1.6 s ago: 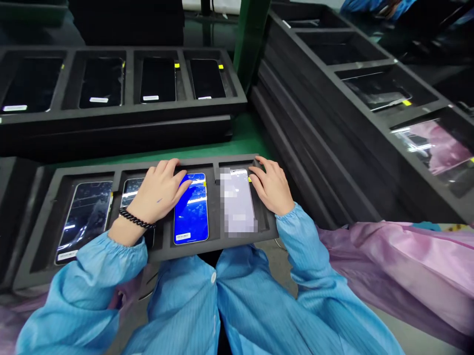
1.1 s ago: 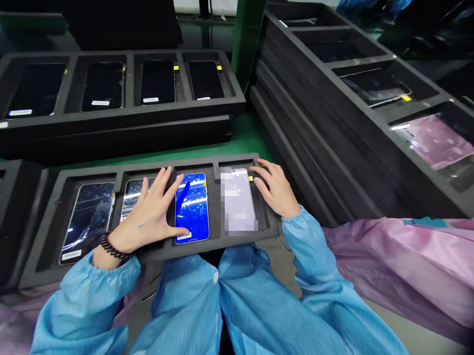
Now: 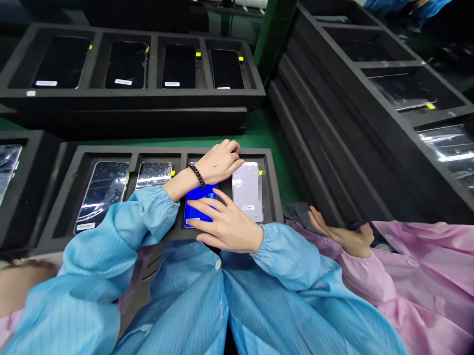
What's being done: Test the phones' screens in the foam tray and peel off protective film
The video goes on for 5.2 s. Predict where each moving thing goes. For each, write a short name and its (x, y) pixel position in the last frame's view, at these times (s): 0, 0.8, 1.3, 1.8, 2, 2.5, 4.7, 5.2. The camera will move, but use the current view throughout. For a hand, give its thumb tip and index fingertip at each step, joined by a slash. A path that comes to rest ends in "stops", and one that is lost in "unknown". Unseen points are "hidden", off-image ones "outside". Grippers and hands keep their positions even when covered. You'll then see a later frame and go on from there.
smartphone with pale lavender screen: (247, 191) (253, 190) (223, 228) (216, 252) (214, 253) (228, 254) (221, 262) (215, 253)
clear protective film with yellow tab: (247, 191) (253, 190) (224, 228) (217, 259) (216, 261) (230, 256) hidden (218, 254)
left hand: (244, 160)/(238, 167) (251, 181)/(255, 173) (216, 213)/(219, 193) (198, 236)/(208, 214) (196, 238)/(206, 215) (216, 233)/(218, 213) (204, 244)/(218, 224) (198, 232)/(208, 216)
right hand: (194, 238)/(188, 223) (299, 178)/(288, 167) (247, 204)/(250, 213) (230, 287)/(241, 271) (231, 294)/(241, 274) (229, 229)/(235, 236) unknown

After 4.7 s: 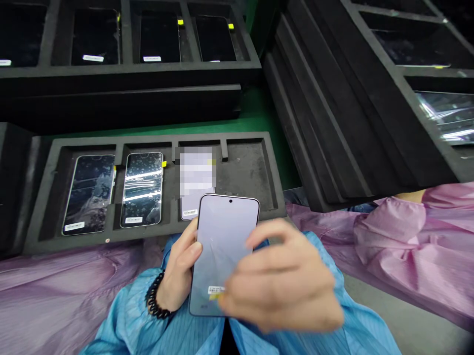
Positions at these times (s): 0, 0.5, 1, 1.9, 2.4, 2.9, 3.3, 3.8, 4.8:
smartphone with pale lavender screen: (222, 252) (216, 245) (218, 242) (217, 242) (221, 234) (223, 234) (223, 231) (224, 228) (260, 175)
clear protective film with yellow tab: hidden (218, 244) (218, 242) (218, 242) (192, 213) (190, 201) (188, 209) (187, 218) (260, 175)
left hand: (203, 235)/(216, 214) (195, 224)/(206, 206) (204, 216)/(217, 203) (205, 219)/(219, 203) (205, 213)/(216, 192) (204, 210)/(209, 190) (205, 210)/(209, 187) (206, 214)/(213, 191) (199, 150)/(198, 157)

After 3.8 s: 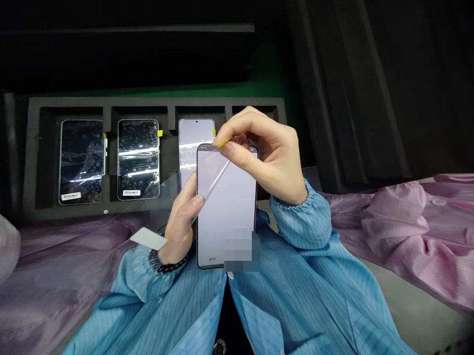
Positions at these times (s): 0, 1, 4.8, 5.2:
smartphone with pale lavender screen: (227, 206) (276, 142) stops
smartphone with color test screen: (192, 153) (192, 153) (199, 180) (216, 203)
clear protective film with yellow tab: (185, 193) (276, 142) stops
clear protective film with yellow tab: (192, 153) (192, 153) (199, 180) (216, 203)
left hand: (207, 190)/(216, 165) (199, 115)/(199, 125) (178, 155)/(195, 147) (194, 184)/(205, 168)
right hand: (217, 139)/(212, 146) (300, 169)/(301, 144) unknown

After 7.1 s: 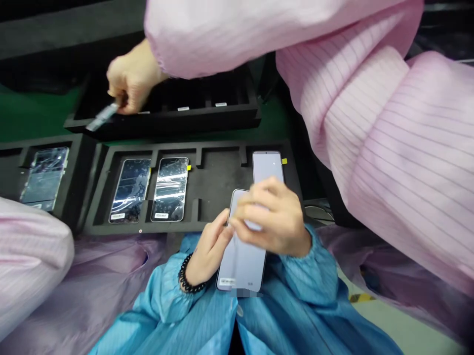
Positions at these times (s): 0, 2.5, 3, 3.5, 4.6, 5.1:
smartphone with color test screen: (243, 248) (232, 234) (203, 182) (223, 188) stops
clear protective film with yellow tab: (241, 247) (211, 252) (203, 182) (223, 188) stops
left hand: (232, 223)/(237, 213) (215, 221)/(223, 201) (197, 172)/(199, 169) unknown
right hand: (232, 214)/(238, 228) (168, 351)/(171, 341) (318, 268)/(286, 229) (288, 224)/(272, 208) (269, 225)/(260, 210) (269, 224)/(261, 211)

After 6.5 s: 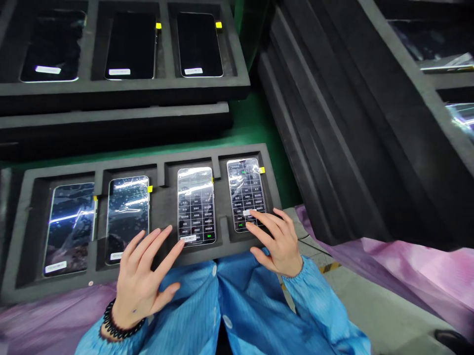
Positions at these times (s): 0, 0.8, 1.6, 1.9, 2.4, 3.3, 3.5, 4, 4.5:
left hand: (179, 283)/(183, 243) (205, 226)/(206, 193) (203, 232)/(211, 202) (132, 225)/(132, 184) (55, 213)/(33, 202) (121, 215)/(62, 208) (116, 217)/(74, 203) (72, 294)/(69, 261) (76, 274)/(62, 237)
right hand: (253, 246)/(243, 225) (267, 206)/(278, 180) (266, 210)/(263, 186) (275, 221)/(281, 197) (262, 192)/(254, 176) (183, 201)/(174, 199) (178, 204)/(175, 202) (172, 223)/(154, 213) (167, 209)/(156, 189)

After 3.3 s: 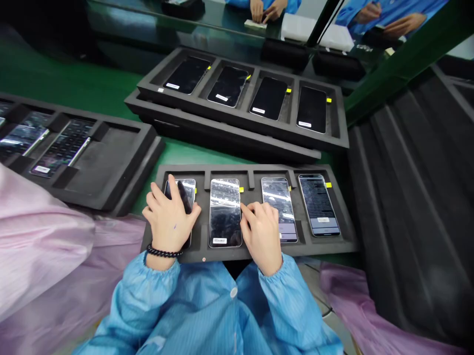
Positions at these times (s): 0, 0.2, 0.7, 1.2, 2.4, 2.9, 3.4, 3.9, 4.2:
left hand: (198, 199)/(172, 176) (195, 199)/(178, 176) (152, 241)/(166, 216) (161, 227)/(168, 196) (170, 209)/(176, 187) (161, 209)/(166, 180) (154, 213)/(160, 184) (175, 221)/(184, 189) (181, 228)/(195, 199)
right hand: (246, 213)/(238, 207) (243, 214)/(237, 209) (237, 227)/(225, 211) (237, 214)/(233, 192) (229, 202)/(225, 191) (222, 194)/(219, 187) (230, 194)/(229, 181) (225, 212)/(220, 196) (215, 225)/(211, 211)

